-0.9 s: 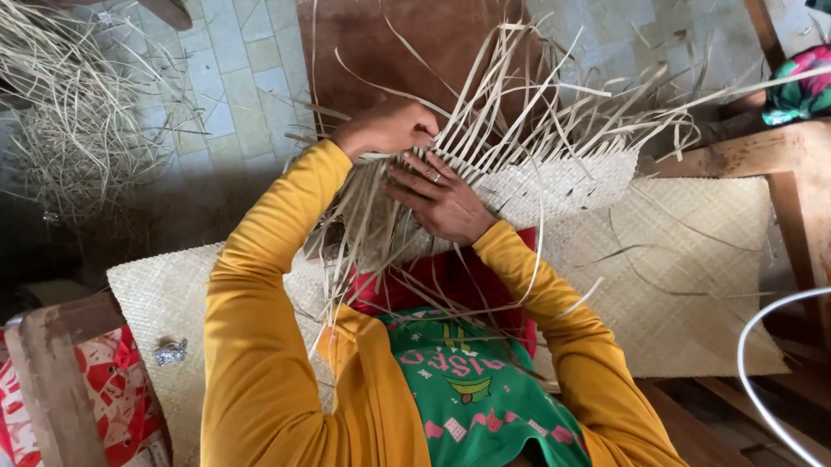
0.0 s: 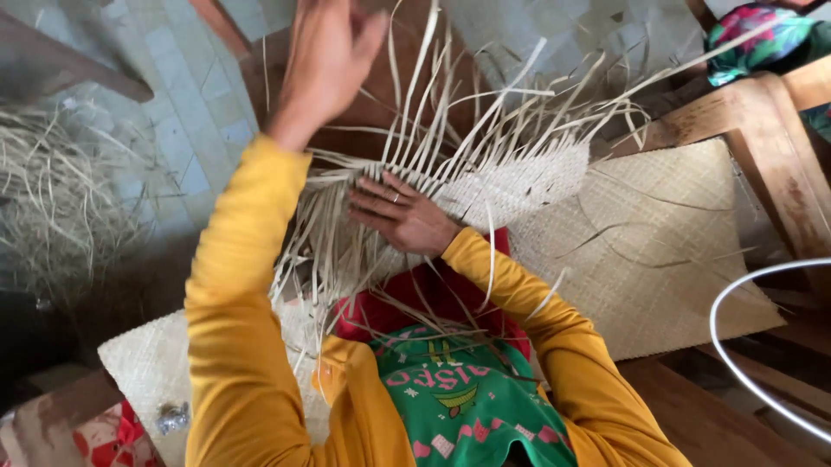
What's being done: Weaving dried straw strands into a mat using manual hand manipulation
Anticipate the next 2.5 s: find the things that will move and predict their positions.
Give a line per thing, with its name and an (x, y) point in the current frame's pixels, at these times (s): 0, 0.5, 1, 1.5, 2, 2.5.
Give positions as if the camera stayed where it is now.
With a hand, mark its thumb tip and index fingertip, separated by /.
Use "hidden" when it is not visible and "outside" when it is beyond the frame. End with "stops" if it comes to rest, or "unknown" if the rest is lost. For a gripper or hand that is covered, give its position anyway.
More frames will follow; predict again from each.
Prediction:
long dried straw strand: hidden hidden (495, 78) (540, 56) (410, 115) (352, 166)
left hand: (385, 44)/(392, 29) (477, 118)/(473, 116) (434, 162)/(432, 163) (467, 96)/(472, 101) (383, 158)/(381, 177) (274, 175)/(284, 154)
right hand: (379, 221)/(348, 211) (381, 223)/(347, 211) (377, 223)/(349, 215) (378, 223)/(351, 216) (395, 255)/(385, 236) (451, 178)/(449, 171)

